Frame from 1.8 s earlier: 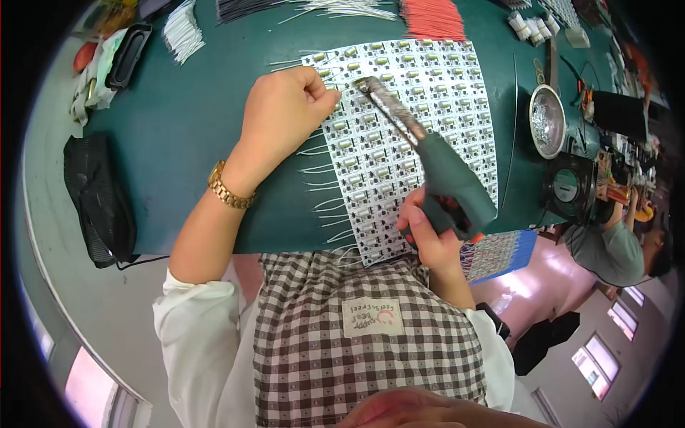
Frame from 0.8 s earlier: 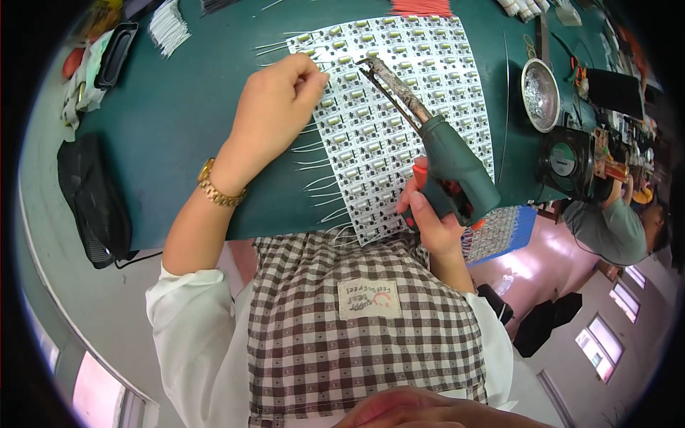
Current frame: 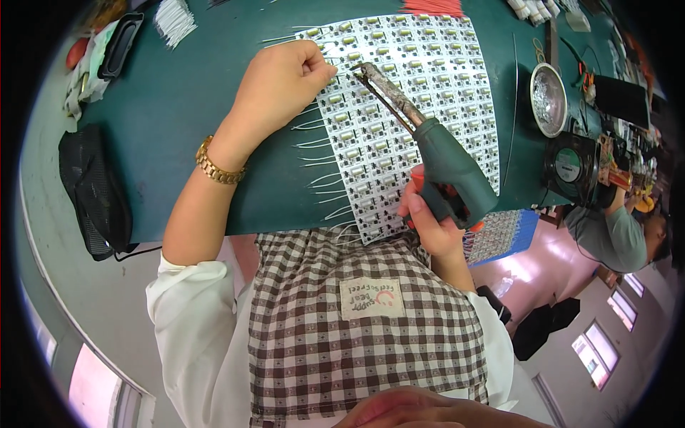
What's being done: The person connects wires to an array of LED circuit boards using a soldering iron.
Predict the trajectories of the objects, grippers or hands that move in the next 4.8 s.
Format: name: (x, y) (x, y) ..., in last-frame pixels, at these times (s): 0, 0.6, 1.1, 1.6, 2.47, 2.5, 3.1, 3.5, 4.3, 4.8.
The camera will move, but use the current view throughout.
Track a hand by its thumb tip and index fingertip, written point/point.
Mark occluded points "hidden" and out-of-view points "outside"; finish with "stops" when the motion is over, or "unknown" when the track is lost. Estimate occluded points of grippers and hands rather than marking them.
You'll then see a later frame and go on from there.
green soldering gun: (439, 148) (432, 143) (429, 146) (450, 150) (440, 141) (440, 141) (478, 145) (596, 203) (557, 186) (534, 166)
right hand: (409, 198)/(413, 167) (404, 195)/(404, 185) (407, 194)/(409, 190) (412, 199)/(417, 171) (410, 190)/(412, 186) (410, 191)/(412, 187) (439, 192)/(444, 157) (549, 209)/(569, 184) (547, 226)/(550, 200) (535, 211)/(536, 186)

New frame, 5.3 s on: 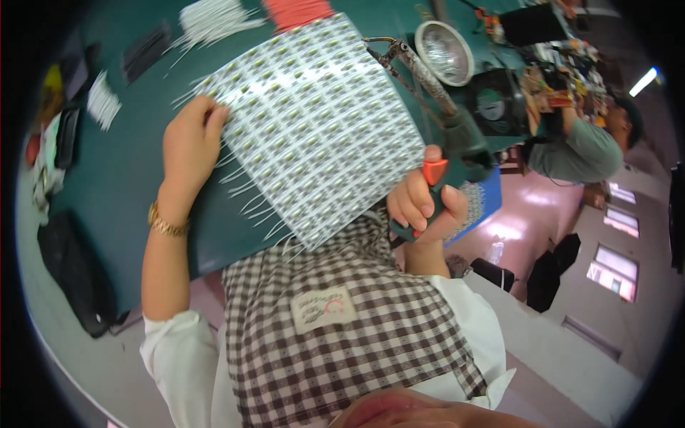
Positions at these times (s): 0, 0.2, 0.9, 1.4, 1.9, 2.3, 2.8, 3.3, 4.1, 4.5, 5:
green soldering gun: (460, 133) (420, 130) (339, 143) (339, 142) (333, 142) (342, 139) (355, 130) (362, 125) (367, 138) (361, 142) (354, 147)
short white wire: hidden hidden hidden hidden hidden hidden hidden hidden hidden (222, 101) (243, 119)
left hand: (221, 109)/(215, 112) (218, 100)/(209, 105) (238, 121)/(227, 131) (239, 120)/(228, 131) (238, 121)/(227, 133) (239, 119)/(228, 130) (236, 120)/(228, 128) (110, 117)/(108, 120) (95, 108)/(97, 104) (210, 105)/(210, 99) (232, 121)/(227, 121)
right hand: (458, 188)/(432, 151) (403, 189)/(385, 148) (336, 209)/(326, 175) (335, 208)/(324, 178) (331, 206)/(328, 199) (336, 201)/(332, 189) (344, 197)/(337, 163) (361, 191)/(342, 159) (364, 198)/(347, 167) unknown

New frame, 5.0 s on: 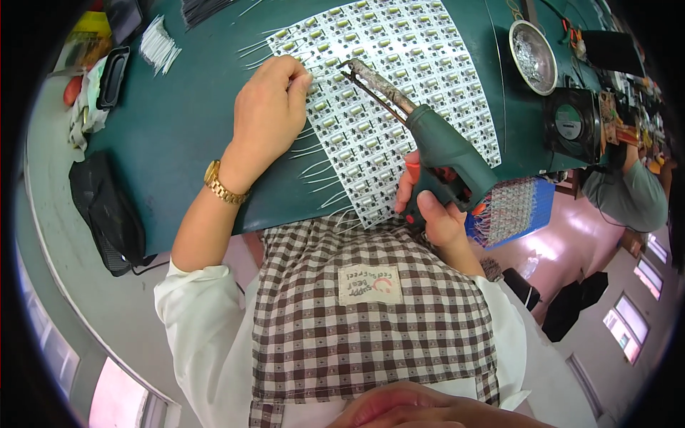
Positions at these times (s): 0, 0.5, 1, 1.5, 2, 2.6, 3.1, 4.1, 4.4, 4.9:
green soldering gun: (433, 132) (426, 133) (420, 131) (421, 129) (419, 129) (443, 128) (445, 137) (415, 141) (414, 141) (428, 138)
left hand: (305, 78)/(299, 77) (313, 80)/(301, 87) (315, 79)/(300, 83) (316, 76)/(300, 79) (317, 75)/(306, 80) (312, 75)/(303, 78) (285, 69)/(278, 76) (319, 90)/(305, 98) stops
right hand: (415, 197)/(406, 156) (413, 193)/(404, 159) (409, 192)/(400, 160) (409, 188)/(403, 194) (407, 187)/(401, 192) (431, 191)/(417, 150) (429, 197)/(413, 158) (400, 202)/(394, 175) (400, 200)/(392, 181) (406, 196)/(402, 178)

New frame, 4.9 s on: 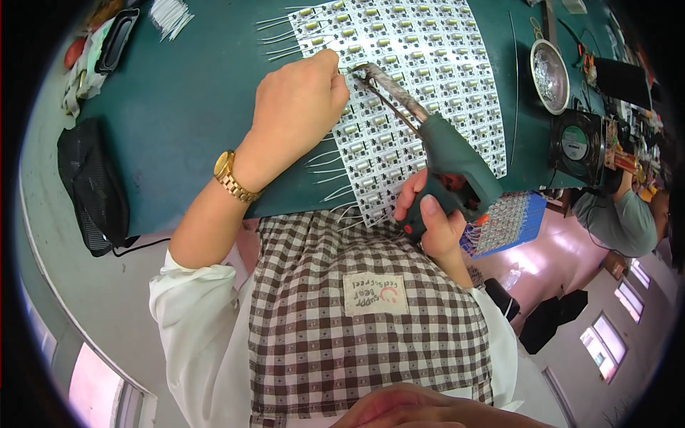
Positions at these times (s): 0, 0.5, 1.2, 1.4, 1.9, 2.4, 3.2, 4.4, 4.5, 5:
green soldering gun: (444, 142) (447, 147) (449, 165) (443, 166) (438, 160) (440, 159) (440, 160) (446, 175) (441, 174) (438, 172)
left hand: (335, 78)/(325, 82) (338, 77)/(321, 81) (338, 78)/(322, 80) (335, 80)/(319, 82) (334, 80)/(317, 84) (334, 80)/(319, 83) (337, 78)/(315, 81) (347, 93)/(331, 96) stops
right hand: (416, 200)/(412, 180) (426, 207)/(418, 163) (425, 222)/(418, 179) (424, 220)/(416, 180) (418, 212)/(409, 192) (422, 207)/(412, 206) (420, 205)/(409, 206) (412, 220)/(414, 185) (410, 218)/(412, 186) (409, 216)/(407, 199)

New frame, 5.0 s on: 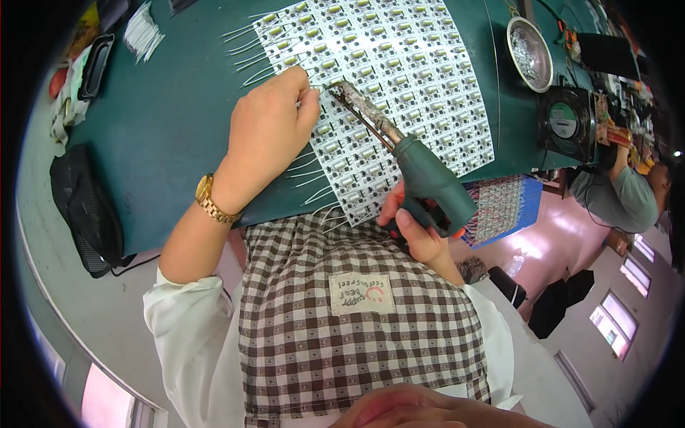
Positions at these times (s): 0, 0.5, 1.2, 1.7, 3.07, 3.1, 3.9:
green soldering gun: (420, 164) (419, 163) (438, 164) (428, 162) (417, 173) (416, 173) (442, 176)
right hand: (393, 212)/(391, 195) (394, 210)/(391, 201) (409, 214)/(404, 183) (403, 212)/(398, 173) (392, 222)/(389, 201) (392, 222)/(388, 203) (408, 218)/(411, 181)

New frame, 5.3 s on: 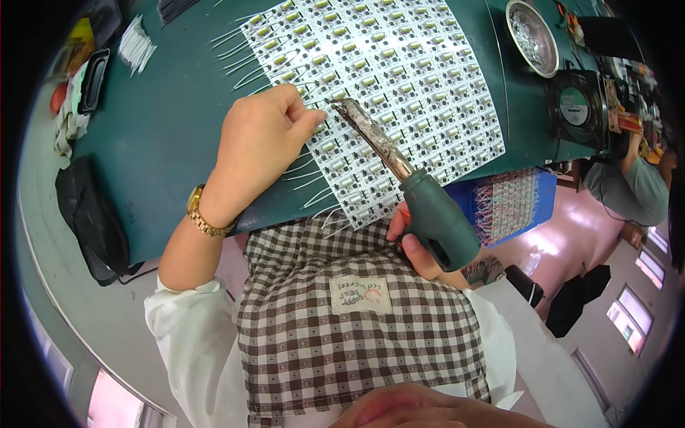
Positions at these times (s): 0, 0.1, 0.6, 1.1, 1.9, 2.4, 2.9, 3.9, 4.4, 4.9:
green soldering gun: (426, 198) (429, 198) (439, 201) (423, 197) (433, 205) (440, 208) (437, 217) (426, 210) (422, 214) (435, 215)
left hand: (318, 117)/(293, 124) (316, 118)/(288, 124) (301, 113)/(288, 117) (304, 117)/(290, 126) (302, 117)/(289, 126) (285, 115)/(267, 122) (314, 122)/(298, 136) stops
right hand: (400, 243)/(399, 203) (404, 243)/(402, 201) (410, 243)/(407, 202) (399, 239)/(398, 205) (401, 248)/(399, 214) (406, 250)/(405, 206) (408, 259)/(404, 220) (402, 252)/(400, 229) (401, 249)/(401, 227) (405, 254)/(405, 218)

